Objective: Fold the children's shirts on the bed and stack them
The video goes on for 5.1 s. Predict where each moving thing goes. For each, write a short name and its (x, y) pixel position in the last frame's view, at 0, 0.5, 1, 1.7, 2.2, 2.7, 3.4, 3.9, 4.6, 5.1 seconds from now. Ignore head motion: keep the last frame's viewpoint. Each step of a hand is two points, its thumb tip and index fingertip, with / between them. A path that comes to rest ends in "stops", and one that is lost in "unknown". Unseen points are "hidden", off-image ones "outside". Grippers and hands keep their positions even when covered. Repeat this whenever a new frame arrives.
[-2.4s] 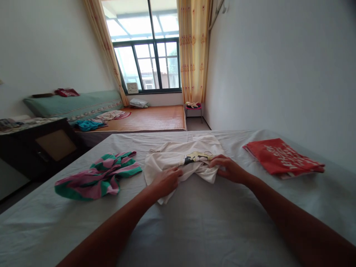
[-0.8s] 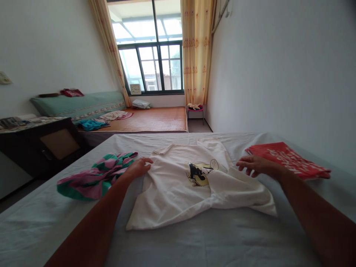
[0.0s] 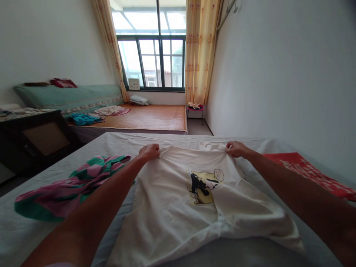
white T-shirt with cartoon print: (192, 190) (195, 186) (204, 202) (191, 189) stops
left hand: (158, 153)/(158, 151) (167, 188)/(168, 189) (135, 255)/(145, 263) (145, 170)/(149, 166) (148, 169)/(153, 163) (148, 168)/(152, 163) (158, 150)/(157, 145) (157, 152)/(158, 147) (157, 152)/(158, 147) (159, 154)/(160, 149)
right hand: (226, 151)/(227, 150) (235, 174)/(230, 169) (309, 248)/(302, 246) unknown

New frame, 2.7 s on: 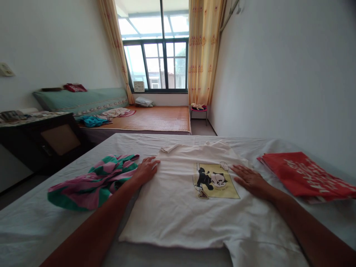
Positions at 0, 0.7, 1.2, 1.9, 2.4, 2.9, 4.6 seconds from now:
white T-shirt with cartoon print: (197, 184) (199, 183) (198, 183) (199, 183) (197, 183) (202, 188) (208, 181)
left hand: (156, 166)/(160, 161) (165, 150)/(163, 144) (163, 151)/(164, 147) (163, 151)/(164, 146) (166, 153)/(167, 148) (157, 198)/(166, 186) (153, 195)/(158, 187)
right hand: (235, 179)/(230, 168) (235, 178)/(230, 167) (221, 140)/(222, 137) (224, 140)/(225, 134) (220, 169)/(216, 159) (277, 210)/(264, 194) (280, 205)/(270, 200)

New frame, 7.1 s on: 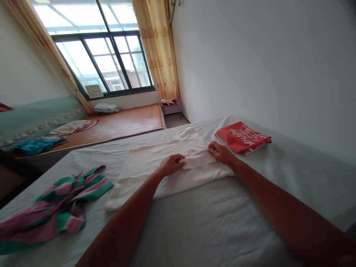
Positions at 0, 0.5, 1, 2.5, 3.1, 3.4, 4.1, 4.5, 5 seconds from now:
white T-shirt with cartoon print: (171, 167) (172, 166) (169, 166) (172, 169) (172, 171) (172, 171) (169, 175) stops
left hand: (184, 161)/(185, 160) (183, 160)/(185, 158) (183, 162)/(184, 156) (138, 163)/(139, 156) (129, 153)/(133, 147) (130, 152)/(133, 150) (118, 179)/(123, 179) (128, 171)/(134, 169) (185, 173)/(188, 172)
right hand: (209, 151)/(208, 150) (210, 154)/(210, 150) (194, 172)/(188, 163) (193, 152)/(190, 147) (190, 134)/(192, 129) (185, 132)/(187, 129) (206, 171)/(202, 165) (206, 166)/(202, 163) (212, 165)/(209, 165)

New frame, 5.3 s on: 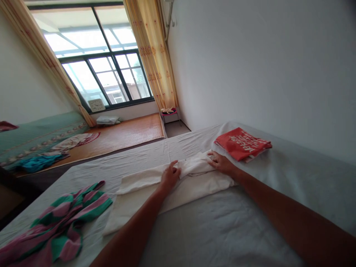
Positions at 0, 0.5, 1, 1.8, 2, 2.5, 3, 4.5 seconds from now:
white T-shirt with cartoon print: (170, 187) (169, 187) (172, 187) (169, 187) (170, 186) (170, 186) (173, 186) (192, 181)
left hand: (180, 169)/(179, 162) (178, 168)/(181, 163) (180, 179)/(188, 171) unknown
right hand: (208, 162)/(207, 155) (210, 162)/(207, 159) (214, 164)/(203, 163) (202, 168)/(195, 161) (191, 180)/(185, 171) (203, 166)/(199, 157) (198, 176)/(193, 168) (214, 163)/(206, 158)

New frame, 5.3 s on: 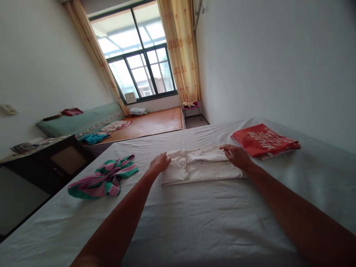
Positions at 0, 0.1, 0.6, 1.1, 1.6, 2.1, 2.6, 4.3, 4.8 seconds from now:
white T-shirt with cartoon print: (201, 165) (201, 165) (192, 164) (181, 166) (188, 164) (185, 166) (181, 168) hidden (260, 140)
left hand: (172, 159)/(170, 156) (170, 162)/(165, 158) (166, 161)/(166, 161) (171, 153)/(171, 148) (200, 159)/(197, 156) (181, 159)/(183, 153) (179, 163)/(182, 155) (172, 164)/(176, 159) (112, 172)/(109, 171)
right hand: (225, 151)/(219, 148) (226, 150)/(220, 147) (229, 149)/(224, 147) (227, 152)/(221, 150) (227, 155)/(222, 154) (225, 155)/(220, 153) (182, 167)/(183, 157) unknown

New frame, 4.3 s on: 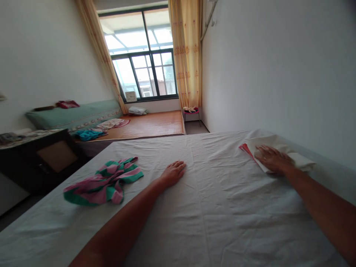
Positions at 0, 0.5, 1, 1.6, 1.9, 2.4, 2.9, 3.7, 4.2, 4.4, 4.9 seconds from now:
pink and green striped shirt: (105, 183) (106, 183) (187, 150) (186, 175) (205, 169) (191, 157) (200, 163) (163, 158) (190, 163) (189, 166) (202, 184)
left hand: (183, 172)/(186, 166) (116, 176)/(112, 174) (172, 142)/(178, 143) (175, 165)/(178, 159) (180, 170)/(181, 168) (160, 152)/(161, 152) (176, 164)/(177, 167) (143, 157)/(144, 154) (153, 160)/(153, 160) (157, 162)/(157, 158) (160, 171)/(163, 178)

